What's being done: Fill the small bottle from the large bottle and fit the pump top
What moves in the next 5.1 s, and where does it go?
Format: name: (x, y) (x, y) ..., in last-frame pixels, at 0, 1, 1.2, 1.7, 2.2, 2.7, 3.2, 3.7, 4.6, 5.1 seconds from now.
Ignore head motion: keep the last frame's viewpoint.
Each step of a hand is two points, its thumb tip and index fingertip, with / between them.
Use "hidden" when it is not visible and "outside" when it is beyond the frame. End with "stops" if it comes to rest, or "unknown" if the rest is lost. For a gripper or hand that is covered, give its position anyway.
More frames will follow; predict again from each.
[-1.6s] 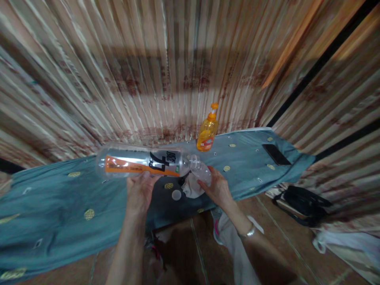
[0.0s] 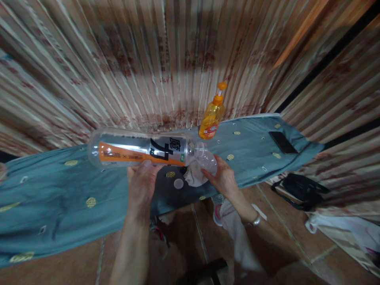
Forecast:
left hand: (152, 159)/(147, 166) (152, 159)/(146, 163) (151, 158)/(148, 162) (151, 159)/(144, 162) (152, 159)/(147, 159) (152, 159)/(146, 158) (153, 158)/(147, 158) (153, 158)/(149, 163) (152, 158)/(148, 160) (152, 158)/(148, 160)

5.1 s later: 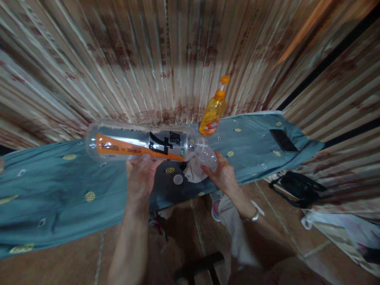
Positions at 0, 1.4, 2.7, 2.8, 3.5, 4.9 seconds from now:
left hand: (152, 152)/(147, 155) (153, 154)/(147, 151) (153, 154)/(144, 157) (152, 153)/(143, 159) (154, 154)/(144, 152) (155, 154)/(144, 162)

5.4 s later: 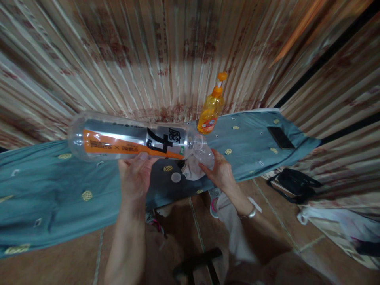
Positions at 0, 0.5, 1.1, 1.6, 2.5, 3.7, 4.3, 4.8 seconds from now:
large clear bottle with orange and silver label: (133, 139) (133, 139) (133, 139) (133, 138) (133, 140) (136, 146) (144, 148) (149, 149)
small clear bottle: (205, 154) (205, 155) (205, 155) (205, 155) (203, 154) (199, 151) (199, 149) (199, 148)
left hand: (148, 152)/(143, 151) (149, 151)/(143, 149) (150, 152)/(143, 155) (150, 151)/(142, 151) (149, 152)/(140, 149) (143, 154)/(139, 151) (150, 156)/(143, 152) (156, 157)/(146, 151)

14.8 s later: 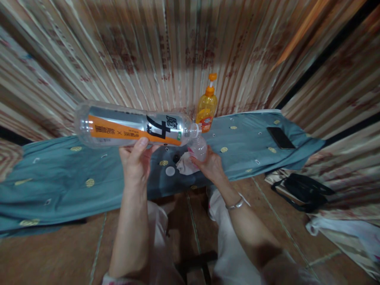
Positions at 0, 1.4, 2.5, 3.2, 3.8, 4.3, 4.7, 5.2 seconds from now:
left hand: (151, 137)/(140, 129) (151, 137)/(141, 131) (152, 138)/(143, 136) (154, 137)/(143, 134) (153, 137)/(139, 125) (151, 139)/(141, 132) (148, 139)/(140, 141) (143, 138)/(138, 139)

